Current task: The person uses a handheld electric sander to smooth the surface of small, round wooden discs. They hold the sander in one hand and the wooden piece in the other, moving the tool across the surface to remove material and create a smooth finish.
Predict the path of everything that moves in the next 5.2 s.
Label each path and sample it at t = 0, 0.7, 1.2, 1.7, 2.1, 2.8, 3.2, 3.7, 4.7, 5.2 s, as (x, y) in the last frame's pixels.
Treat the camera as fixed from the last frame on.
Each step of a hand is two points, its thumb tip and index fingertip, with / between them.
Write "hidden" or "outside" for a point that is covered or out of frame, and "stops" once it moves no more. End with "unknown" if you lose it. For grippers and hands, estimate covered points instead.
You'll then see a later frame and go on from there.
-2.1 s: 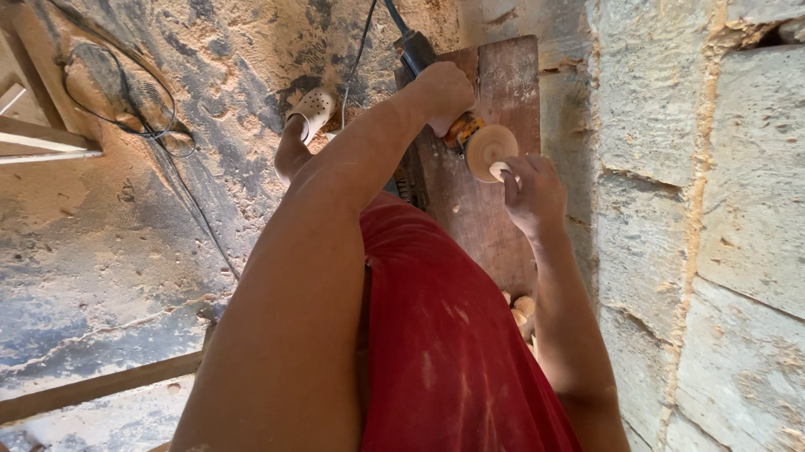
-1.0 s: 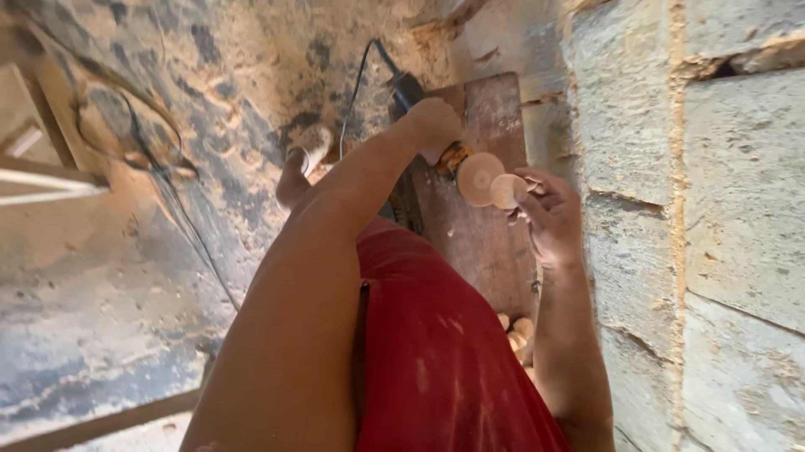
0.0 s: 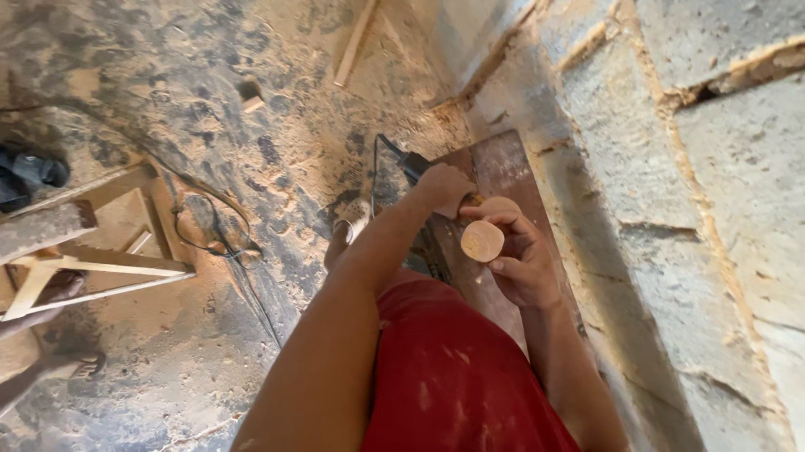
small round wooden disc: (482, 240) (526, 253) (505, 236) (508, 238) (522, 247) (495, 232) (520, 234) (532, 239) (498, 236) (494, 230)
right hand: (494, 261)/(489, 221) (524, 263)/(530, 236) (509, 239)/(512, 223) (513, 240)/(511, 228) (526, 250)/(524, 230) (498, 231)/(498, 219) (522, 237)/(520, 220) (540, 244)/(530, 224) (507, 239)/(498, 232) (494, 230)/(497, 216)

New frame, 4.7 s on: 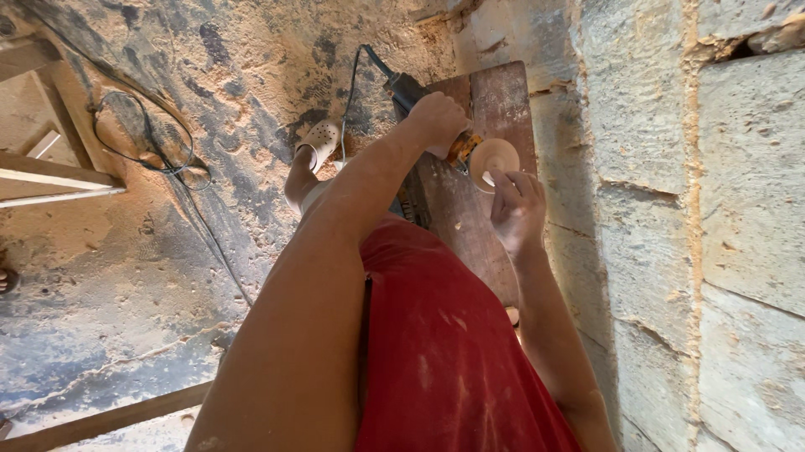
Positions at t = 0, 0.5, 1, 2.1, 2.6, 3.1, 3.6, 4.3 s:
black and orange electric sander: (441, 124) (439, 123) (428, 109) (461, 128) (461, 126) (441, 113) (454, 128) (471, 146)
small round wooden disc: (491, 177) (489, 170) (455, 139) (312, 120) (266, 111) (308, 144) hidden hidden
left hand: (440, 154)/(455, 136) (439, 153)/(453, 136) (443, 148)/(450, 132) (418, 197)/(425, 181) (423, 201)/(430, 185) (413, 197)/(422, 182) (444, 184)/(454, 167) (484, 155)/(479, 132)
right hand: (500, 181)/(492, 172) (489, 170)/(496, 154) (454, 167)/(459, 113) (343, 90)/(323, 132) (268, 85)/(253, 81) (296, 131)/(290, 135) (198, 159)/(117, 130) (716, 246)/(712, 231)

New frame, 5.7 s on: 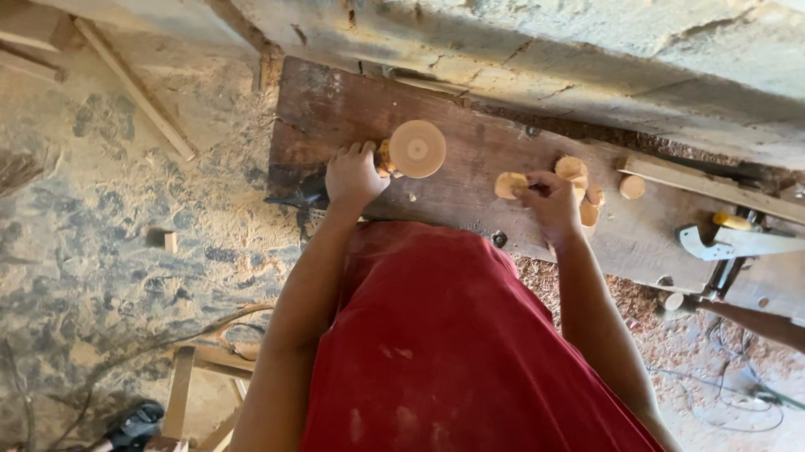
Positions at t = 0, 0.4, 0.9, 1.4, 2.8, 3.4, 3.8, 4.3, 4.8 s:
black and orange electric sander: (364, 167) (358, 172) (358, 169) (355, 169) (355, 159) (352, 160) (372, 143) (354, 143) (348, 150)
small round wooden disc: (511, 186) (460, 169) (429, 162) (423, 165) (410, 176) (429, 163) (442, 154) (412, 154) (404, 162)
left hand: (385, 169)/(372, 151) (376, 174)/(365, 155) (370, 171)/(361, 151) (374, 177)/(365, 153) (364, 173)/(367, 151) (380, 159)/(373, 134) (403, 157)/(396, 128) (366, 152)/(371, 130) (361, 161)/(360, 144)
right hand: (517, 193)/(518, 184) (467, 176)/(465, 154) (439, 165)/(427, 149) (438, 166)/(424, 155) (423, 172)/(405, 173) (430, 177)/(410, 165) (450, 167)/(436, 141) (417, 152)/(407, 139) (417, 157)/(396, 161)

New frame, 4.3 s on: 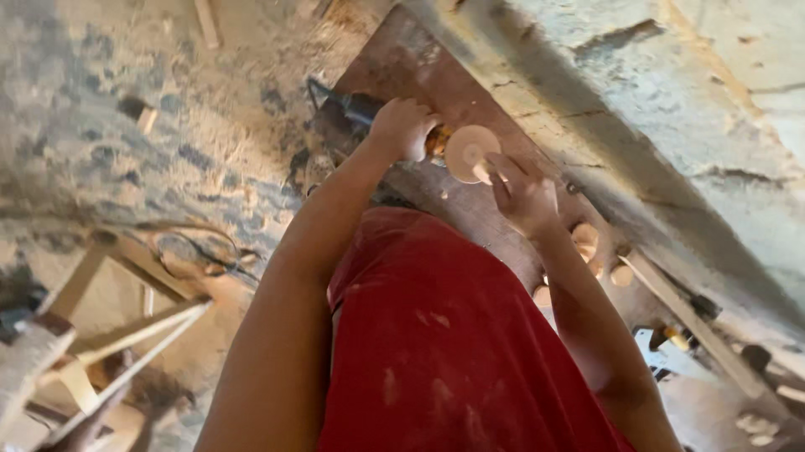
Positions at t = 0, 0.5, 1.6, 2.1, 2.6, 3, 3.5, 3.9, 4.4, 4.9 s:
small round wooden disc: (484, 172) (474, 175) (472, 169) (503, 163) (490, 171) (481, 171) (473, 166) (479, 160) (482, 167) (474, 164)
left hand: (421, 145)/(436, 125) (411, 151)/(418, 134) (423, 149)/(431, 127) stops
right hand: (490, 171)/(488, 156) (488, 177)/(469, 171) (481, 171)/(470, 165) (506, 166)/(506, 147) (498, 169)/(488, 161) (494, 171)/(476, 166) (481, 167)/(470, 162) (480, 161)/(480, 150) (490, 165)/(482, 160) (481, 167)/(475, 158)

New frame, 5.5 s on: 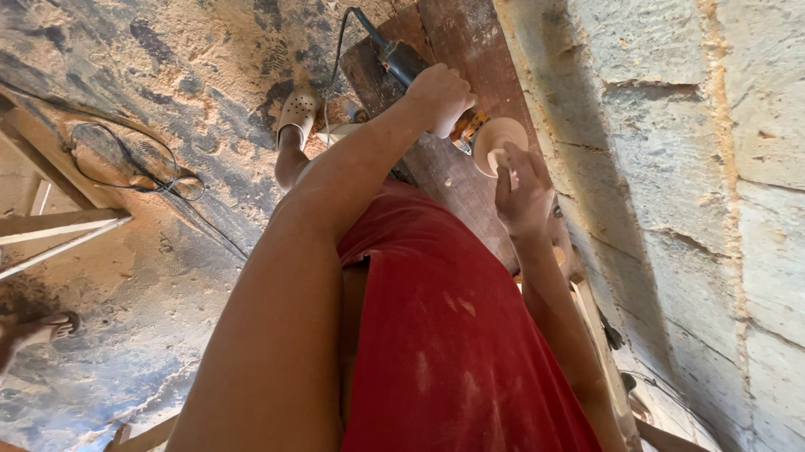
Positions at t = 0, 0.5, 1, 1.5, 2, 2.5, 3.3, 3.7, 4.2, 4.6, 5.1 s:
right hand: (502, 163)/(506, 150) (498, 160)/(497, 149) (493, 154)/(497, 144) (494, 157)/(501, 146) (488, 156)/(496, 145) (486, 154)/(500, 145) (503, 164)/(515, 150) (500, 161)/(501, 152) (496, 160)/(503, 148) stops

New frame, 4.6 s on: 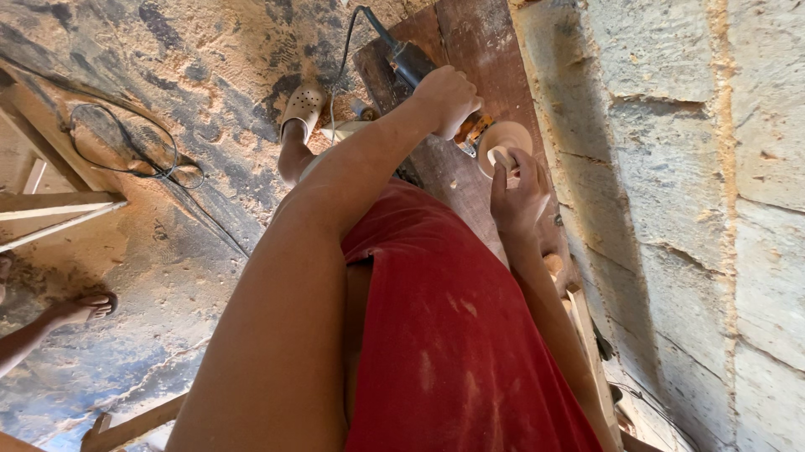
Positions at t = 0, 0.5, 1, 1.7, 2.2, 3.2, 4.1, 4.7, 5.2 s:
small round wooden disc: (499, 156) (498, 156) (497, 156) (524, 160) (502, 163) (496, 153) (494, 149) (514, 161) (500, 162)
right hand: (501, 159)/(510, 151) (499, 161)/(510, 151) (497, 155)/(507, 152) (524, 161)/(535, 142) (502, 160)/(509, 151) (498, 156)/(504, 146) (494, 151)/(500, 143) (513, 163)/(531, 140) (500, 160)/(499, 152)

